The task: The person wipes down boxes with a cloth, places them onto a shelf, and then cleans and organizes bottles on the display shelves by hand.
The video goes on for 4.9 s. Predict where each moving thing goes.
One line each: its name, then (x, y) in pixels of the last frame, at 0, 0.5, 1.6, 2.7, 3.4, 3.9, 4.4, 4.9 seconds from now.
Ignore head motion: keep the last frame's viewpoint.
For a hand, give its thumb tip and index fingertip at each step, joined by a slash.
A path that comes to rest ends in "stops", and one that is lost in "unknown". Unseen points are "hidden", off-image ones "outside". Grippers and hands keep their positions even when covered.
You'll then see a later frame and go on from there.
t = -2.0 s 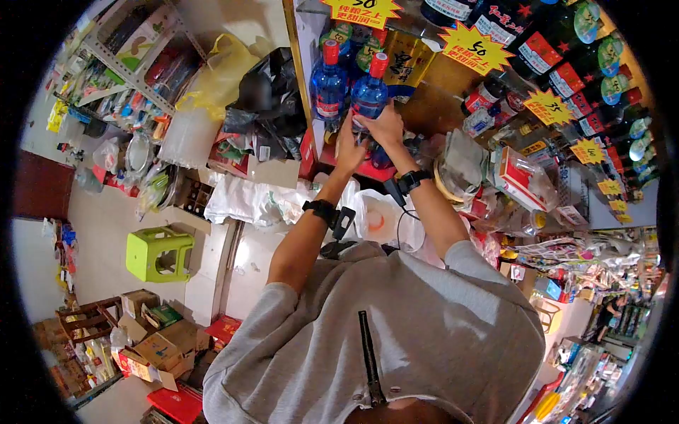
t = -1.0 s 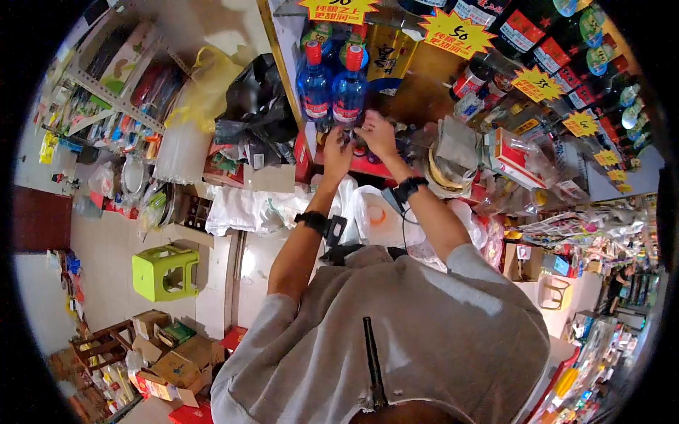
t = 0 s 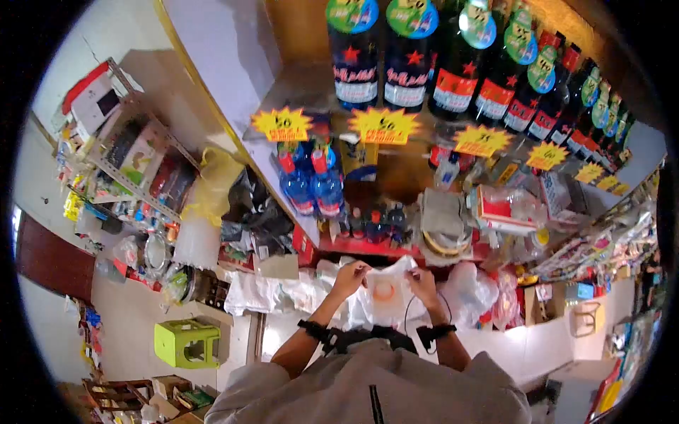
dark blue liquor bottle with green 50 tag: (353, 53) (353, 53) (322, 42) (370, 214) (370, 176) (367, 174) (362, 172) (362, 170)
left hand: (371, 270)/(372, 268) (356, 105)/(314, 56) (378, 68)/(332, 31) (383, 236)/(371, 206) (377, 206)/(356, 186) (374, 204)/(359, 190) (372, 198)/(358, 184) (375, 196)/(364, 184)
right hand: (408, 273)/(411, 276) (415, 266)/(414, 266) (401, 243)/(401, 236) (374, 238)/(392, 213) (367, 197)/(384, 180) (362, 190)/(381, 172) (363, 189)/(379, 165) (366, 188)/(384, 165)

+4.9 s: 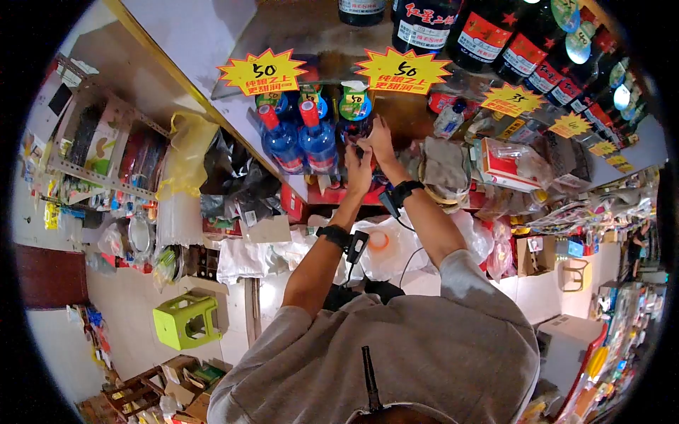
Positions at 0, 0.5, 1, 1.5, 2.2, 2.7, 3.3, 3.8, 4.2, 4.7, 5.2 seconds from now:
dark blue liquor bottle without tag: (362, 8) (362, 8) outside outside outside outside (364, 62) (383, 198) (371, 164) (366, 143) (363, 142)
left hand: (373, 149)/(358, 134) (378, 136)/(373, 112) outside outside outside (389, 3)/outside unknown
right hand: (360, 139)/(379, 112) (368, 155)/(376, 138) (416, 129)/(429, 93) (418, 134)/(431, 96) outside outside unknown

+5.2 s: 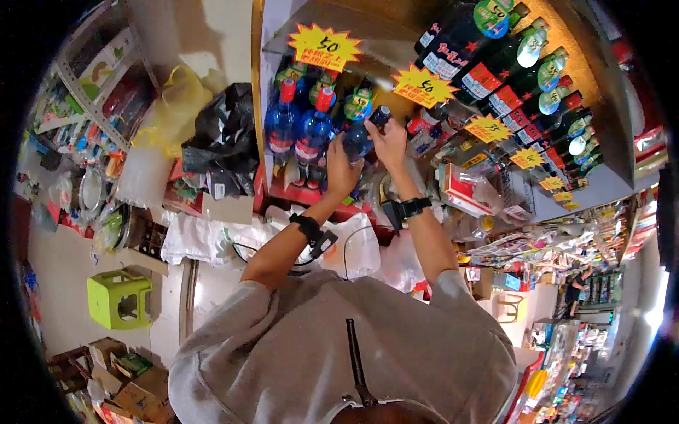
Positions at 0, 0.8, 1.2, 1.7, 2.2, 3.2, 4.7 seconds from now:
dark blue liquor bottle without tag: (362, 136) (344, 134) (342, 135) (349, 134) (345, 138) stops
dark blue liquor bottle with green 50 tag: (467, 42) (467, 42) (467, 42) (467, 42) (467, 42) (467, 42) (506, 25)
left hand: (365, 161)/(349, 135) (349, 162)/(340, 160) (347, 165)/(337, 160) (349, 170)/(337, 163) (346, 184)/(340, 171) (484, 75)/(477, 44) (517, 71)/(499, 22)
right hand: (370, 125)/(377, 125) (351, 112)/(365, 121) (354, 127)/(374, 117) (343, 154)/(357, 142) (368, 191)/(374, 181) (479, 170)/(479, 160) (484, 76)/(527, 65)

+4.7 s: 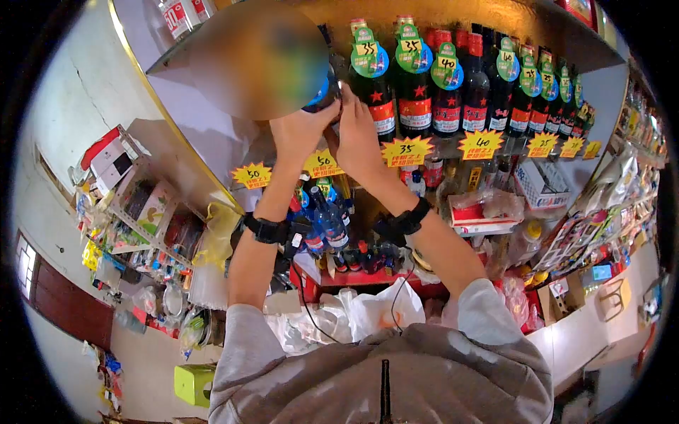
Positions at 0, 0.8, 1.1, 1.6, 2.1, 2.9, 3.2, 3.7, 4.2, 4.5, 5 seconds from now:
dark blue liquor bottle with green 50 tag: (302, 83) (343, 246) (366, 240) (373, 210) (373, 206) (365, 184) (365, 186) (359, 188) (360, 189) (362, 187) (360, 181)
left hand: (343, 102)/(304, 83) (365, 259)/(346, 243) (382, 257)/(371, 244) (390, 227)/(372, 209) (387, 222)/(370, 202) (381, 262)/(374, 240) (382, 264)/(374, 239) (383, 264)/(374, 239) (384, 266)/(375, 238) (386, 265)/(374, 237) (367, 304)/(367, 299)
right hand: (336, 127)/(351, 86) (356, 269)/(368, 229) (374, 270)/(388, 236) (384, 234)/(392, 209) (380, 227)/(388, 204) (368, 192)/(376, 183) (371, 188)/(372, 184) (373, 186)/(375, 181) (372, 185)/(375, 178) (371, 185)/(375, 178) (385, 247)/(386, 229)

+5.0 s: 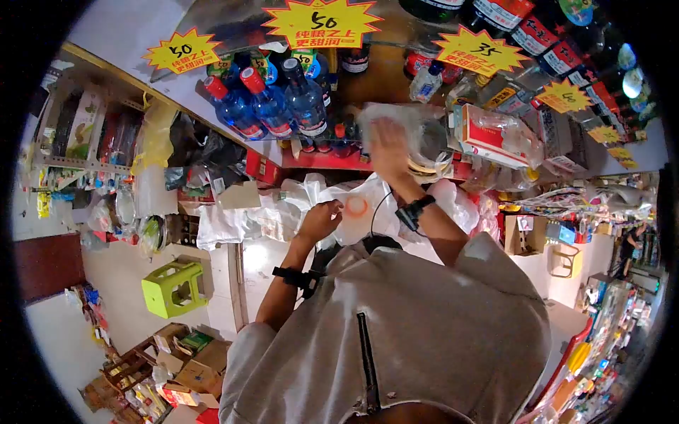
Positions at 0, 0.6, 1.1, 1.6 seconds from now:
white plastic bag with orange ring print: (361, 210) (366, 215) (375, 249) (375, 249)
left hand: (344, 215)/(344, 208) (347, 199)/(342, 201) unknown
right hand: (374, 144)/(380, 122) (415, 152)/(427, 130) (405, 120)/(412, 79) (394, 63)/(422, 24)

